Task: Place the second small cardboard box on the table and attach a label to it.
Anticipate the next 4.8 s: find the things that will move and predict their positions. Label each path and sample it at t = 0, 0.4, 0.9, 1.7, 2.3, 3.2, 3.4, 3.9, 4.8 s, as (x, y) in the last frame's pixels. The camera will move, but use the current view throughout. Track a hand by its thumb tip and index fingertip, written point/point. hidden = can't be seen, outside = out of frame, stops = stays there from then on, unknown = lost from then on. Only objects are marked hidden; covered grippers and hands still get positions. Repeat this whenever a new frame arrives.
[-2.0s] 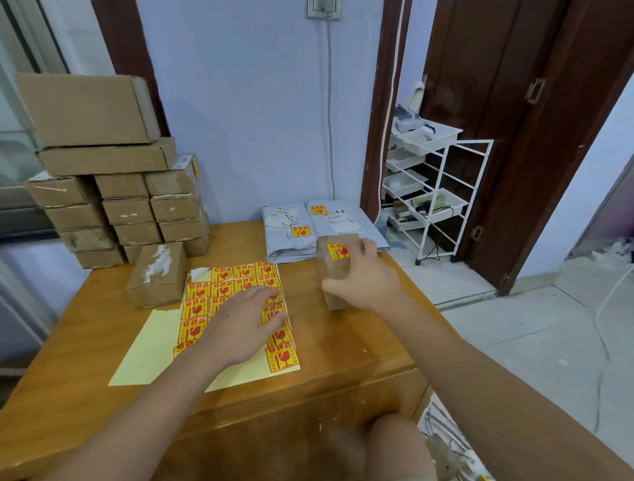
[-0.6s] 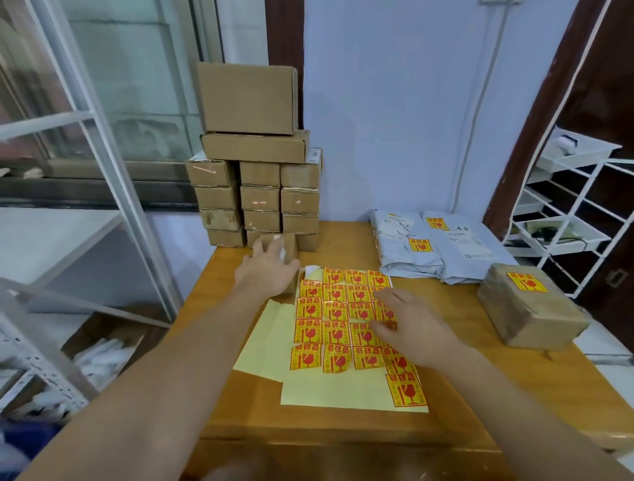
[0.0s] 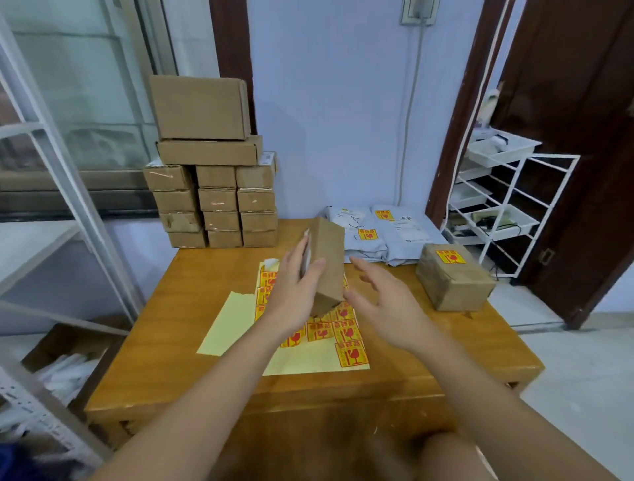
small cardboard box with torn white label: (325, 266) (392, 284) (416, 297) (405, 306) (413, 313) stops
yellow and red fragile sticker: (352, 353) (352, 353) (352, 353) (352, 353) (352, 353) (353, 354) (352, 352) (348, 347) (365, 334)
left hand: (322, 254)/(311, 231) (373, 275)/(382, 269) (398, 291)/(381, 256) (343, 329)/(337, 306) (322, 358)/(318, 332) (342, 356)/(340, 330) stops
right hand: (346, 290)/(350, 254) (410, 294)/(408, 271) (402, 322)/(421, 277) (384, 325)/(403, 275) (329, 351)/(328, 333) (343, 365)/(345, 365) (343, 364)/(345, 362) (349, 359)/(350, 360) (376, 339)/(373, 340)

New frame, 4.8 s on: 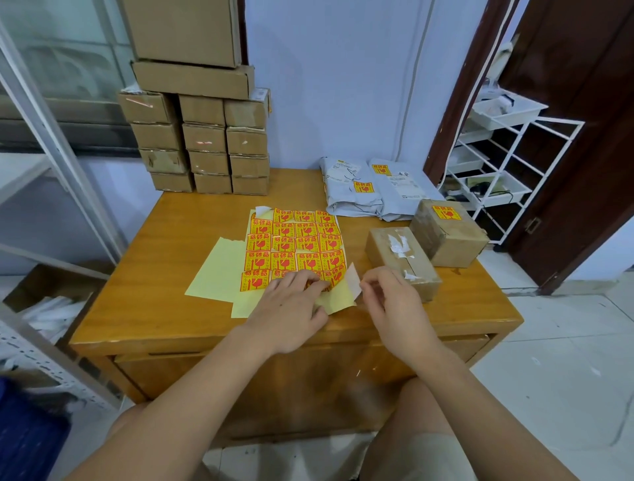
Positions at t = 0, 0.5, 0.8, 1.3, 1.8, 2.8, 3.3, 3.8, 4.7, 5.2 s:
small cardboard box with torn white label: (402, 261) (402, 261) (402, 261) (402, 261) (402, 261) (404, 267) (405, 268) (405, 268) (399, 272) (395, 275)
yellow and red fragile sticker: (353, 282) (370, 268) (366, 270) (388, 256) (401, 243) (394, 245) (394, 246) (393, 246) (391, 249) (386, 250)
left hand: (327, 299)/(329, 276) (326, 296)/(331, 274) (362, 260)/(351, 263) (381, 257)/(386, 250) (396, 239)/(403, 231) (410, 267)/(390, 228) (410, 267)/(392, 231) (407, 267)/(393, 236) (397, 272)/(394, 245) (393, 274)/(390, 248)
right hand: (364, 286)/(361, 287) (383, 277)/(381, 276) (378, 276)/(382, 278) (405, 266)/(402, 259) (417, 237)/(414, 229) (407, 237)/(402, 229) (408, 238)/(402, 230) (405, 240)/(402, 230) (391, 239)/(398, 215) (387, 243)/(401, 228)

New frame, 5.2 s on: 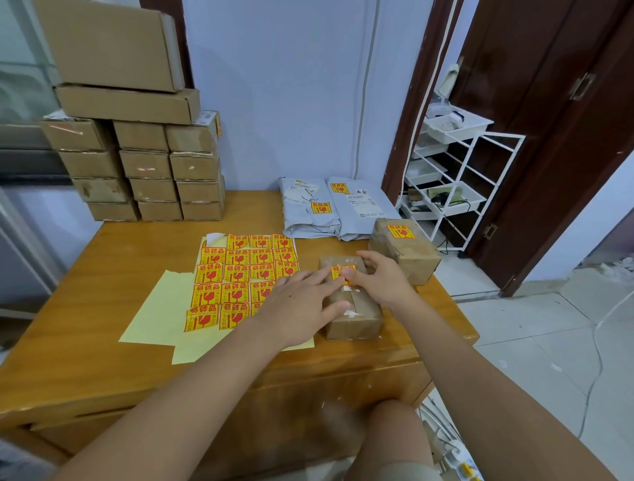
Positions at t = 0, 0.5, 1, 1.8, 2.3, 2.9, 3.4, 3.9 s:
left hand: (347, 302)/(344, 272) (347, 300)/(345, 272) (348, 304)/(345, 278) (350, 307)/(345, 280) (349, 306)/(346, 280) (350, 307)/(346, 281) (351, 308)/(346, 280) (349, 290)/(325, 256)
right hand: (341, 268)/(357, 249) (342, 264)/(354, 253) (345, 262)/(353, 256) (345, 285)/(359, 256) (348, 264)/(355, 256) (351, 263)/(356, 253) (355, 272)/(359, 254) (345, 275)/(361, 252)

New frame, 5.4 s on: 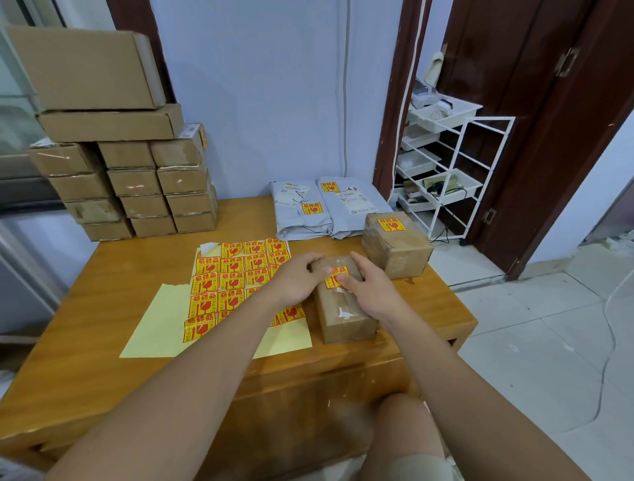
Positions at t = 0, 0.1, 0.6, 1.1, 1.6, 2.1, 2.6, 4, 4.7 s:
small cardboard box with torn white label: (343, 300) (343, 299) (343, 300) (343, 301) (342, 301) (342, 301) (344, 301) (342, 300) (332, 272)
yellow and red fragile sticker: (337, 277) (336, 277) (336, 276) (336, 277) (335, 277) (335, 276) (334, 278) (336, 275) (331, 251)
left hand: (329, 266)/(325, 253) (333, 272)/(325, 252) (338, 272)/(326, 254) (329, 259)/(325, 258) (335, 288)/(325, 258) (339, 283)/(325, 257) (342, 284)/(326, 257) (349, 310)/(339, 284) (304, 328)/(290, 281)
right hand: (338, 271)/(354, 249) (338, 271)/(354, 249) (339, 271)/(353, 249) (339, 272)/(353, 249) (338, 273)/(351, 250) (340, 268)/(350, 250) (327, 263)/(346, 253) (346, 281)/(343, 277) (319, 278)/(341, 259)

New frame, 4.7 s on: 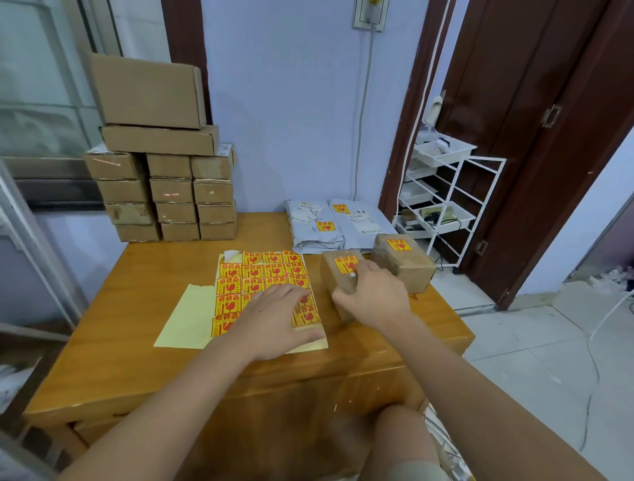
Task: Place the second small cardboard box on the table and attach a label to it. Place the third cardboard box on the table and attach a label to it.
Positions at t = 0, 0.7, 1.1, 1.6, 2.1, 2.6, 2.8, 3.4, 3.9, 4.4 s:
small cardboard box with torn white label: (346, 283) (355, 268) stops
larger cardboard box with shipping label: (148, 92) (148, 92) (148, 92) (149, 93) (153, 96) (148, 53) (155, 75) (257, 245) (275, 281) (246, 286)
yellow and red fragile sticker: (346, 264) (355, 252) hidden hidden hidden hidden hidden (355, 252) stops
left hand: (326, 328)/(312, 287) (303, 313)/(290, 281) (238, 271)/(228, 248) (124, 121)/(99, 97) (116, 62)/(94, 48) (106, 32)/outside (101, 40)/outside (221, 248)/(200, 208) (207, 240)/(214, 223) (215, 263)/(221, 248)
right hand: (338, 286)/(357, 271) (343, 269)/(362, 260) (283, 221)/(292, 202) (170, 93)/(189, 68) (153, 71)/(192, 53) (161, 42)/(189, 16) (174, 70)/(203, 32) (276, 258)/(299, 206) (300, 285)/(312, 246) (278, 259)/(297, 220)

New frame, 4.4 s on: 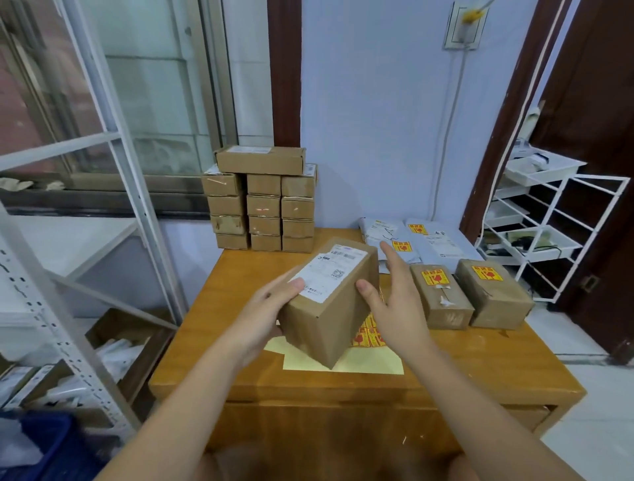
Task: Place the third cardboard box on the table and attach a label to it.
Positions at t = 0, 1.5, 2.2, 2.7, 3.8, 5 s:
larger cardboard box with shipping label: (329, 300) (235, 291) (233, 291) (233, 291) (233, 291) (244, 295)
yellow and red fragile sticker: (302, 333) (302, 333) (302, 333) (304, 331) (300, 293) (245, 260)
left hand: (304, 277)/(308, 263) (230, 294)/(208, 269) (259, 307)/(262, 282) (305, 347)/(304, 322) (290, 295)/(291, 282) (236, 284)/(221, 269)
right hand: (361, 278)/(380, 242) (233, 293)/(256, 265) (307, 332)/(308, 321) (307, 336)/(304, 334) (311, 301)/(308, 293) (246, 255)/(240, 244)

